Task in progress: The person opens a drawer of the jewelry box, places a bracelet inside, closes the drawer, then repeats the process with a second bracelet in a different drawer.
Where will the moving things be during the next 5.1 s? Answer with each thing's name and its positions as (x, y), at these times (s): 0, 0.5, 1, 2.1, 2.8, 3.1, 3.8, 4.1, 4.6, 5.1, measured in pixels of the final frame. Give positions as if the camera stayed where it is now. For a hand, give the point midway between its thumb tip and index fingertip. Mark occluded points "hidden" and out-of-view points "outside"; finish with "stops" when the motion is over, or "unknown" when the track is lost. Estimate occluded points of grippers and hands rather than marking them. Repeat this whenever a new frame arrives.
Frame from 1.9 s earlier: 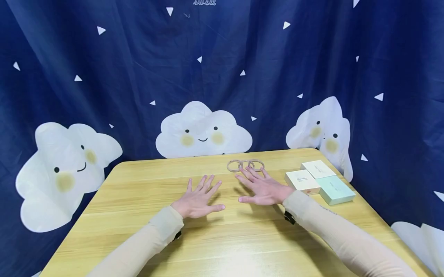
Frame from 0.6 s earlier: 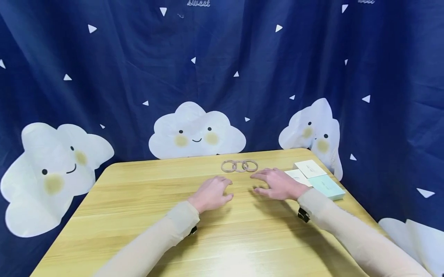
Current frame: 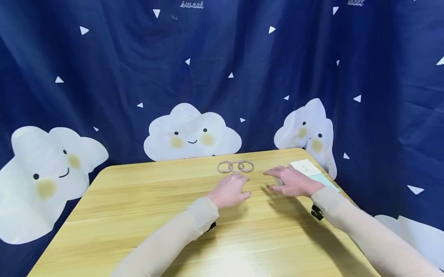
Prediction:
cream jewelry box with peach drawer: (283, 181) (283, 181) (283, 181) (292, 179) (292, 179) (293, 179) (293, 179) (290, 180) (280, 179) (267, 181)
left hand: (249, 186) (265, 181) (273, 178) (282, 182) (283, 182) (283, 182) (282, 182) (279, 181) (270, 180) (259, 181)
right hand: (266, 181) (277, 179) (284, 179) (288, 180) (288, 179) (289, 178) (288, 179) (285, 178) (275, 178) (264, 179)

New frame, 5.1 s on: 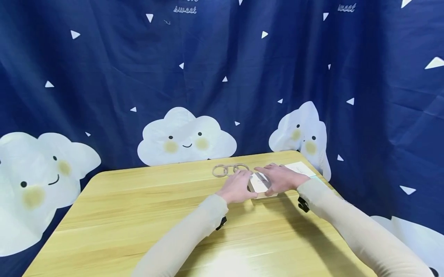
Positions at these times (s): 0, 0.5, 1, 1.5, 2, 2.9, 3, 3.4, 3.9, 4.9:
cream jewelry box with peach drawer: (262, 185) (250, 187) (241, 188) (229, 192) (220, 197) (213, 201) stops
left hand: (255, 184) (242, 186) (233, 187) (222, 192) (212, 196) (204, 201) stops
right hand: (259, 182) (246, 185) (237, 185) (225, 190) (217, 194) (210, 200) (209, 200) (210, 200) (211, 197) (219, 195)

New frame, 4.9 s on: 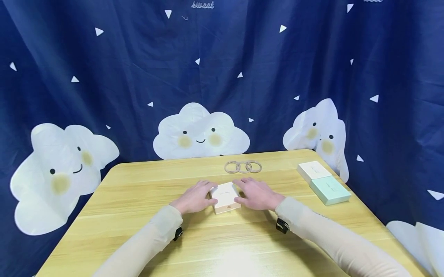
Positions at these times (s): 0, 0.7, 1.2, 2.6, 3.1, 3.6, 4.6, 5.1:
cream jewelry box with peach drawer: (225, 198) (221, 198) (221, 201) (216, 200) (217, 200) (215, 199) (210, 198) (209, 197)
left hand: (217, 195) (210, 201) (212, 202) (209, 201) (215, 198) (210, 200) (207, 197) (208, 183)
right hand: (231, 191) (231, 186) (230, 182) (225, 181) (220, 192) (216, 197) (212, 195) (214, 193)

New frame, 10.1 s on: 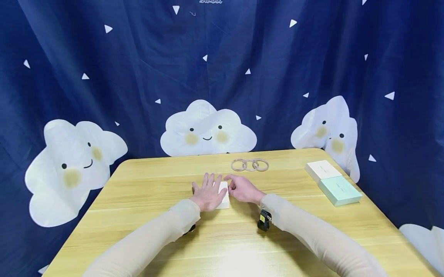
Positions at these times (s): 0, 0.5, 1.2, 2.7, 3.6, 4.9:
right hand: (227, 186) (229, 187) (231, 187) (240, 187) (244, 186) (235, 164)

